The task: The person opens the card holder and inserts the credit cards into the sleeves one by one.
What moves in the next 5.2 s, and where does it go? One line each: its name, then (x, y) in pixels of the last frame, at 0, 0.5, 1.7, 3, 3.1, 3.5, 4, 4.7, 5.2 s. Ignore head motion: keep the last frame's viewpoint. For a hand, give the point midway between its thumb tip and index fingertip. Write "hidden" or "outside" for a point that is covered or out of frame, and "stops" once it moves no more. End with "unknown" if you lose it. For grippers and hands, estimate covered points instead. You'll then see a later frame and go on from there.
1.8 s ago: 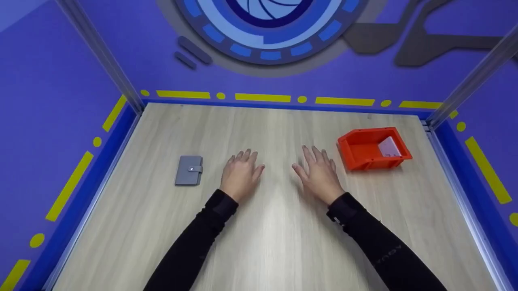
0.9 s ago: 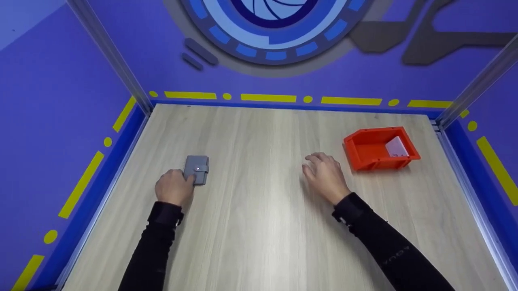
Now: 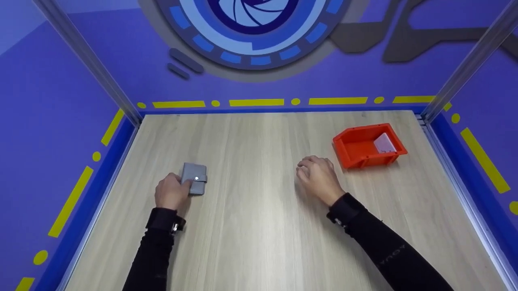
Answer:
gray card holder: (193, 179) (216, 163) (286, 164) (283, 166) (283, 167) (285, 169) (289, 171) stops
left hand: (190, 184) (213, 166) (284, 172) (280, 174) (280, 174) (282, 175) (285, 175) (292, 181) (273, 178)

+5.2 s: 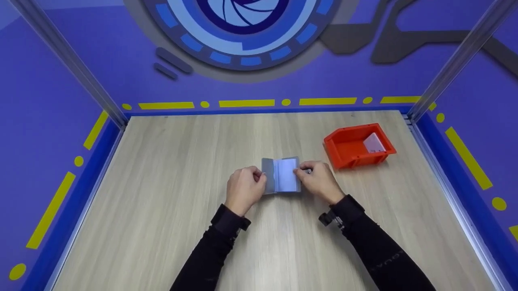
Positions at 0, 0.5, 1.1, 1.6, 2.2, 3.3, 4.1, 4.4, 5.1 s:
gray card holder: (280, 175) (278, 184) (277, 184) (278, 184) (279, 184) (279, 184) (279, 184) (280, 186) (279, 188)
left hand: (266, 180) (258, 188) (257, 187) (258, 187) (258, 187) (260, 187) (260, 187) (262, 185) (264, 185)
right hand: (298, 174) (299, 181) (297, 177) (296, 176) (297, 176) (296, 177) (293, 175) (287, 173) (273, 176)

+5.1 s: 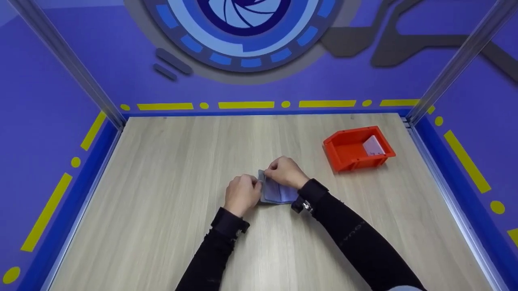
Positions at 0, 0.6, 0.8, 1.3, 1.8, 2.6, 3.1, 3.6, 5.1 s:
pale pink credit card: (373, 146) (373, 146) (373, 146) (373, 146) (373, 146) (370, 148) (372, 145) (373, 145) (354, 128)
right hand: (272, 178) (271, 180) (277, 179) (291, 176) (314, 159) (373, 146) (383, 150) (384, 149) (361, 135)

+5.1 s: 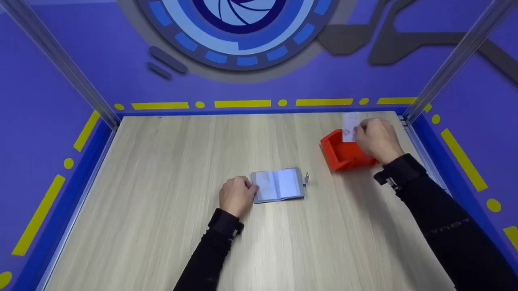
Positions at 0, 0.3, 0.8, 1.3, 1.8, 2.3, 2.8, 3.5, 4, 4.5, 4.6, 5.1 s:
pale pink credit card: (351, 127) (320, 137) (289, 162) (283, 178) (282, 181) (279, 181) (277, 181) (275, 182) (273, 182) stops
right hand: (358, 134) (329, 143) (298, 168) (292, 178) (291, 181) (290, 183) (287, 182) (285, 184) stops

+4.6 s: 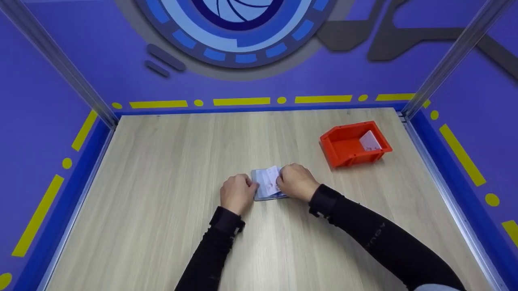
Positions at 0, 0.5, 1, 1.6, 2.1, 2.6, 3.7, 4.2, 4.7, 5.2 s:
right hand: (285, 184) (285, 184) (283, 185) (279, 188) (279, 188) (287, 172) (290, 172) (290, 173) (292, 175) (289, 171)

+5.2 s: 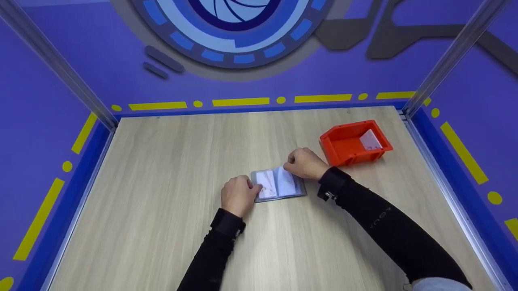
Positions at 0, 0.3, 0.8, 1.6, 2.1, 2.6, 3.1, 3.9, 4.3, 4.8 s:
right hand: (290, 171) (287, 169) (278, 170) (263, 178) (266, 179) (284, 162) (326, 141) (379, 143) stops

